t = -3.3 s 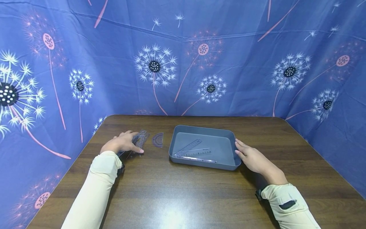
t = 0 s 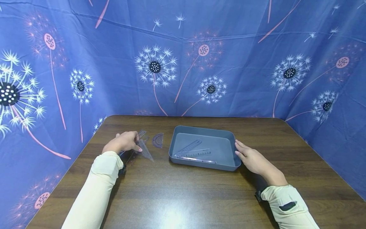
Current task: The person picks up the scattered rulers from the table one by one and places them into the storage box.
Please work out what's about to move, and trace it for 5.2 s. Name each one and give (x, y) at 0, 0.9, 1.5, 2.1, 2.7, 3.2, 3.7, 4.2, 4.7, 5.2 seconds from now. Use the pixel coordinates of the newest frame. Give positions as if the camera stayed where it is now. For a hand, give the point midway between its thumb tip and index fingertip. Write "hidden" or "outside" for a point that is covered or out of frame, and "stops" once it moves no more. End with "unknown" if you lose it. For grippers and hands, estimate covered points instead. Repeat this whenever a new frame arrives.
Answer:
clear triangular set square: (144, 149) (149, 146) (153, 133) (168, 139) (179, 150) (184, 154) (187, 154) stops
left hand: (142, 147) (147, 138) (150, 127) (169, 138) (177, 151) (180, 157) stops

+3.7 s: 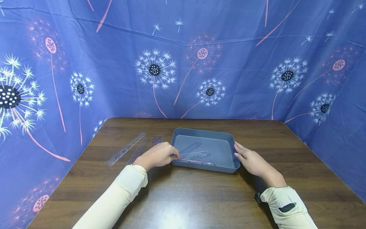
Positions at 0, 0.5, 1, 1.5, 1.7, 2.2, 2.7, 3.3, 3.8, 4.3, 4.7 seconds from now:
long clear stencil ruler: (127, 149) (127, 149) (127, 149) (127, 149) (127, 149) (127, 149) (127, 149) (127, 149) (135, 142) stops
left hand: (181, 160) (182, 160) (182, 160) (181, 159) (177, 153) (152, 131) (136, 129) (136, 140) (136, 145) (132, 147) (131, 150)

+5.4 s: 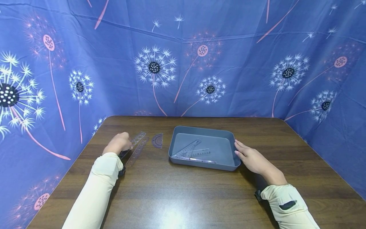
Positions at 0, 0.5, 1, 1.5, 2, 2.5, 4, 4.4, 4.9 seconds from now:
long clear stencil ruler: (133, 142) (131, 143) (128, 141) (132, 126) (145, 119) (177, 130) (202, 158) (201, 158) (198, 157)
left hand: (131, 148) (129, 146) (128, 140) (131, 129) (148, 119) (175, 130) (198, 160) (198, 160) (198, 152)

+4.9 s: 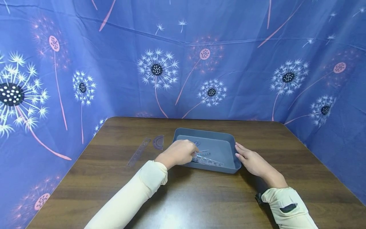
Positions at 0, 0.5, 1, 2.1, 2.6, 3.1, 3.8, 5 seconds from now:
clear straight ruler: (139, 152) (139, 152) (139, 152) (144, 151) (147, 153) (147, 154) (146, 156) (144, 159)
left hand: (200, 154) (172, 141) (149, 143) (146, 155) (151, 151) (151, 154) (152, 156) (149, 147)

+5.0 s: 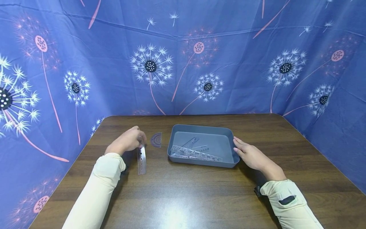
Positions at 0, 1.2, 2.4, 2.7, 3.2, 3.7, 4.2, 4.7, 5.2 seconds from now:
clear straight ruler: (141, 158) (145, 153) (172, 137) (179, 142) (181, 148) (183, 152) (187, 153) (189, 155) (191, 156)
left hand: (146, 146) (141, 135) (163, 131) (167, 135) (168, 140) (171, 145) (178, 152) (179, 154) (182, 157)

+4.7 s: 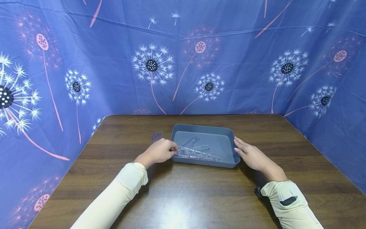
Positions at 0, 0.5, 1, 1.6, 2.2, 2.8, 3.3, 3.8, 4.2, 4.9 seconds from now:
clear semicircular protractor: (157, 137) (157, 137) (157, 137) (157, 137) (157, 137) (157, 138) (157, 143) (156, 145) (155, 145) (153, 147)
left hand: (179, 153) (183, 157) (181, 158) (170, 137) (153, 122) (163, 147) (164, 147) (163, 150) (162, 152) (159, 153)

